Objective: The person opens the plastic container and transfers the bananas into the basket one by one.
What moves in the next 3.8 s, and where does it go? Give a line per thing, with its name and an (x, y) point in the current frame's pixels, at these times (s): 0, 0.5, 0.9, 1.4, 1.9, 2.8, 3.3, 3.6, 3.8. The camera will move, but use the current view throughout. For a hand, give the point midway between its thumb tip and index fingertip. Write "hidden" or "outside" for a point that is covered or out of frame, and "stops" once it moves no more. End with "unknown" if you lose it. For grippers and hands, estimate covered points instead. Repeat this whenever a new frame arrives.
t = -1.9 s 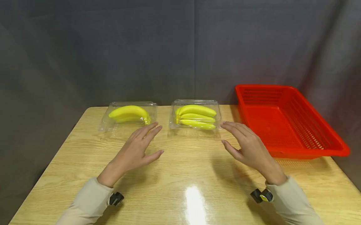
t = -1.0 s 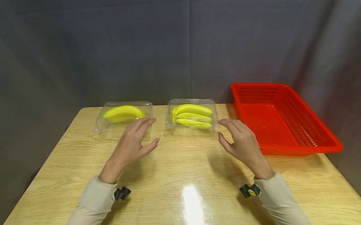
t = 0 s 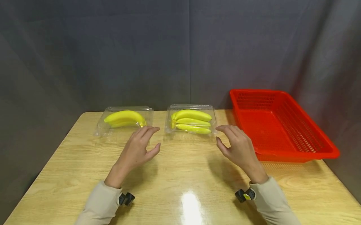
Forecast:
left hand: (162, 135) (164, 136) (166, 133) (168, 129) (168, 128) (164, 131) (167, 133) stops

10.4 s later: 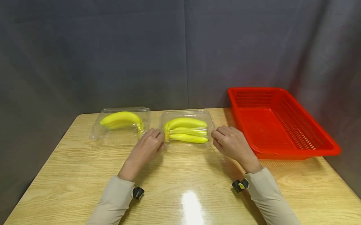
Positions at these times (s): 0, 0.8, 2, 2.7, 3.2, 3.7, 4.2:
left hand: (164, 139) (165, 137) (165, 131) (164, 126) (163, 121) (161, 116) (160, 110)
right hand: (214, 135) (214, 132) (213, 127) (213, 125) (213, 119) (212, 114) (211, 111)

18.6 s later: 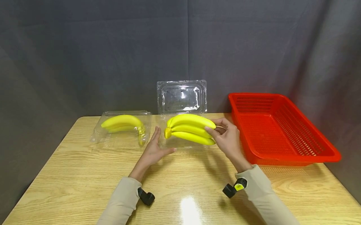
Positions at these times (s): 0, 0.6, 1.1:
bunch of three yellow bananas: (191, 129) (197, 129) (204, 130)
right hand: (207, 125) (215, 126) (222, 126)

